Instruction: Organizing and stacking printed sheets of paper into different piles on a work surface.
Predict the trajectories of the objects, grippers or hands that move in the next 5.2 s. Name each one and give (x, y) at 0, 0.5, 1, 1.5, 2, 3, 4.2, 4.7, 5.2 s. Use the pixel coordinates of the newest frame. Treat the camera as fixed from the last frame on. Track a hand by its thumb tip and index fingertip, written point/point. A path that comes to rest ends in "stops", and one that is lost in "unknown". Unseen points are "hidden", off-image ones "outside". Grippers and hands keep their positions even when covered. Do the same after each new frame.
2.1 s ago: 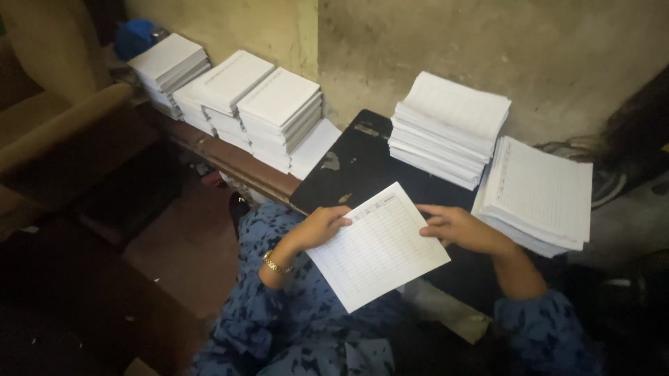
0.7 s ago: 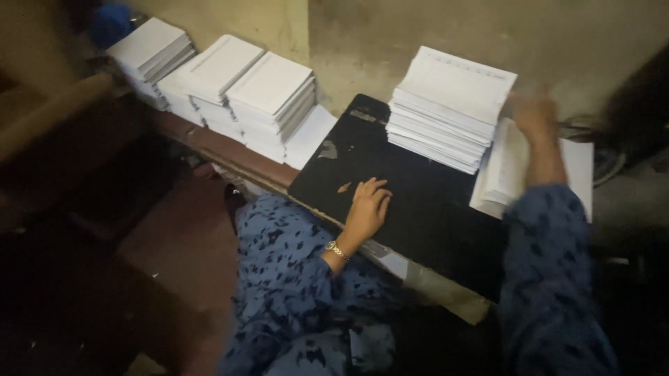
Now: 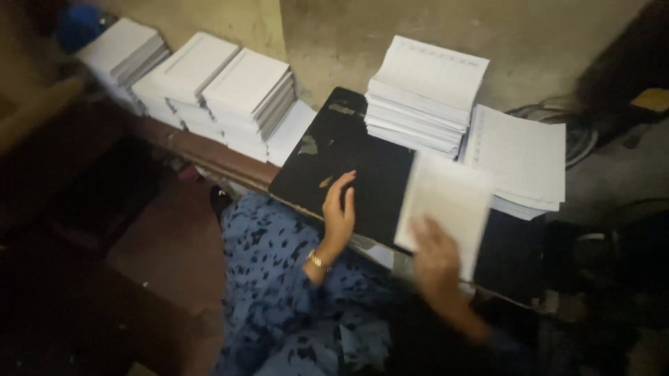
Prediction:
folded bundle of printed sheets: (446, 214) (387, 199) (387, 210) (392, 211) (381, 210) (390, 209) (387, 212) (386, 212) (381, 210)
folded printed sheet: (517, 155) (517, 155) (517, 155) (517, 155) (492, 187) hidden hidden hidden hidden
left hand: (350, 188)/(355, 177) (372, 258)/(370, 218) (359, 260)/(360, 219) (341, 230)/(341, 200) (342, 224)/(345, 207) (370, 253)/(363, 218) (375, 261)/(364, 223) (371, 256)/(361, 219) (335, 239)/(327, 227)
right hand: (421, 242)/(409, 222) (414, 238)/(411, 222) (415, 249)/(417, 229) (444, 209)/(449, 198) (467, 211)/(465, 193) (434, 239)/(430, 229) (440, 245)/(435, 228) (448, 231)/(435, 228) (426, 241)/(424, 223)

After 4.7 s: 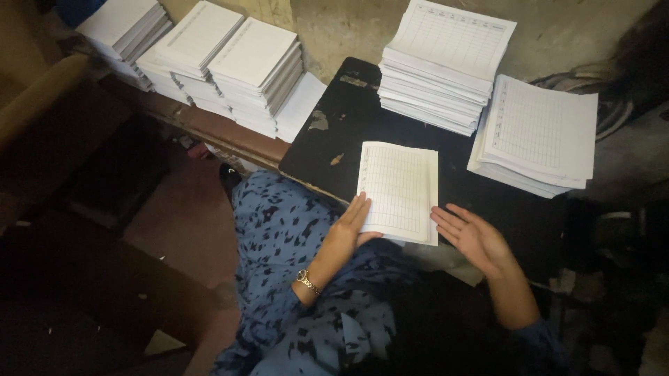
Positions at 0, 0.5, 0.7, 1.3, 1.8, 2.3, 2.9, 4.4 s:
folded bundle of printed sheets: (397, 192) (393, 189) (394, 192) (392, 189) (396, 187) (399, 177) stops
left hand: (381, 235)/(370, 197) (343, 217)/(335, 204) (348, 216)/(341, 198) (324, 207)/(301, 195) (372, 218)/(377, 210) (392, 215)/(392, 214) (385, 209)/(384, 207) (384, 219)/(382, 186)
right hand: (462, 210)/(448, 205) (439, 219)/(437, 201) (416, 216)/(413, 193) (372, 209)/(356, 196) (436, 163)/(418, 161) (428, 168)/(422, 157) (426, 155)/(415, 152) (410, 175)/(419, 149)

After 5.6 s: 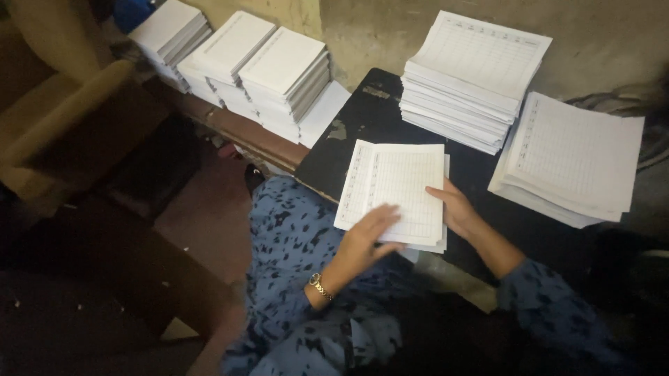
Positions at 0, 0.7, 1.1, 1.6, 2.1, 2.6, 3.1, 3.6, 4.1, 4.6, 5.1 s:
folded bundle of printed sheets: (406, 194) (404, 192) (421, 184) (450, 172) (405, 192) (405, 193) (405, 190) (467, 164) (402, 193) stops
left hand: (400, 243)/(399, 213) (378, 220)/(373, 215) (361, 217)/(376, 199) (385, 241)/(372, 208) (404, 247)/(405, 221) (388, 227)/(387, 224) (383, 231)/(392, 203) (361, 216)/(371, 194) (381, 228)/(376, 199) (397, 237)/(397, 224) (386, 226)/(381, 215)
right hand: (427, 187)/(431, 167) (437, 180)/(427, 173) (445, 184)/(451, 160) (483, 172)/(484, 152) (430, 187)/(428, 168) (442, 178)/(427, 175) (426, 199)/(428, 173) (502, 174)/(502, 151) (422, 196)/(425, 170) (430, 181)/(427, 171) (451, 167)/(425, 169)

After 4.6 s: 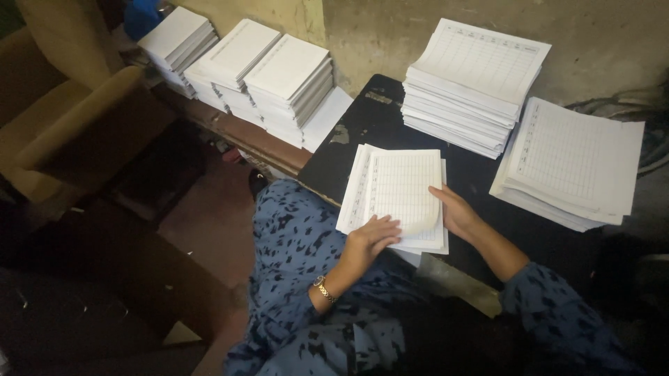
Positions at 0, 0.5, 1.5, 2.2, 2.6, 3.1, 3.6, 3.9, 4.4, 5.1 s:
folded bundle of printed sheets: (407, 198) (408, 197) (408, 197) (481, 163) (469, 165) (453, 174) (449, 180) (408, 198) stops
left hand: (400, 242)/(400, 230) (390, 232)/(385, 220) (390, 231)/(381, 214) (367, 224)/(375, 214) (374, 226)/(377, 217) (387, 249)/(379, 209) (396, 254)/(377, 210) (397, 270)/(363, 196) (399, 246)/(401, 233) (387, 233)/(384, 213)
right hand: (434, 188)/(430, 178) (455, 175)/(429, 176) (428, 195)/(430, 180) (517, 172)/(514, 158) (507, 171)/(504, 160) (489, 180)/(485, 163) (479, 183)/(480, 161) (429, 200)/(431, 178) (445, 180)/(428, 178) (454, 179)/(429, 177)

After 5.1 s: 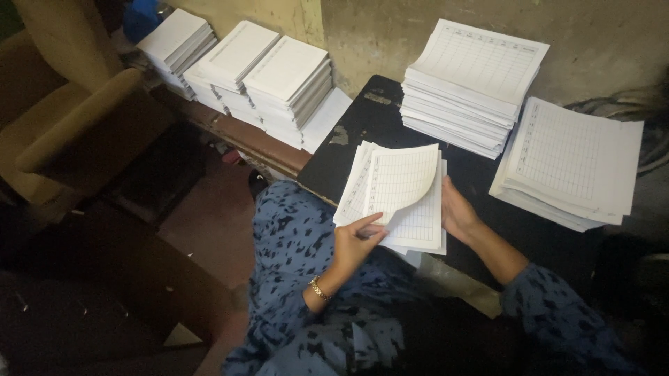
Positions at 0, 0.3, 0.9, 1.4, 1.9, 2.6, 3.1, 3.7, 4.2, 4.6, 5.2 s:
folded bundle of printed sheets: (405, 196) (405, 197) (446, 182) (409, 197) (406, 200) (406, 195) (450, 178) (406, 199) stops
left hand: (386, 233)/(382, 214) (387, 233)/(373, 221) (356, 224)/(367, 217) (368, 226)/(369, 200) (397, 251)/(397, 228) (338, 217)/(339, 208) (381, 234)/(385, 216) (399, 253)/(397, 226) (397, 245)/(399, 230) (390, 236)/(390, 230) (393, 234)/(371, 231)
right hand: (452, 178)/(427, 177) (449, 176)/(428, 177) (480, 185)/(476, 161) (435, 199)/(434, 177) (434, 186)/(430, 177) (432, 190)/(437, 176) (486, 177)/(483, 165) (436, 187)/(431, 179) (438, 181)/(429, 182) (447, 176)/(426, 180) (454, 175)/(429, 176)

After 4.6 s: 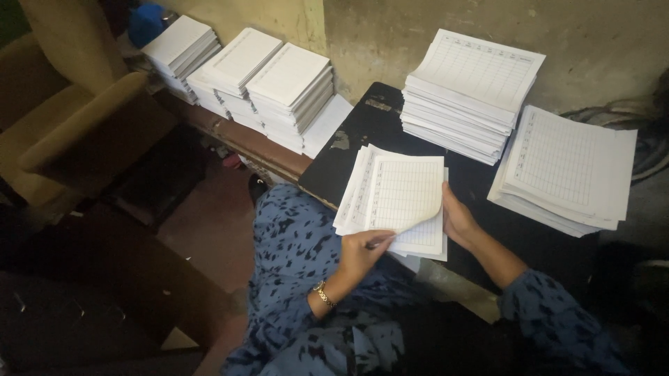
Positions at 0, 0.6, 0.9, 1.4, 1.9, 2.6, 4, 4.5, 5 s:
folded bundle of printed sheets: (407, 205) (408, 204) (408, 203) (410, 204) (414, 199) (418, 192) (409, 202) (413, 201) (459, 175)
left hand: (391, 241)/(391, 235) (394, 239)/(372, 236) (387, 231)/(374, 220) (386, 233)/(381, 233) (364, 232)/(371, 225) (367, 226)/(367, 201) (395, 237)/(388, 230) (365, 228)/(372, 221) (394, 244)/(386, 217)
right hand: (448, 182)/(427, 185) (455, 181)/(430, 182) (453, 181)/(433, 186) (438, 189)/(439, 188) (435, 197)/(439, 181) (448, 190)/(446, 176) (454, 180)/(433, 183) (433, 201)/(439, 178) (493, 182)/(488, 170)

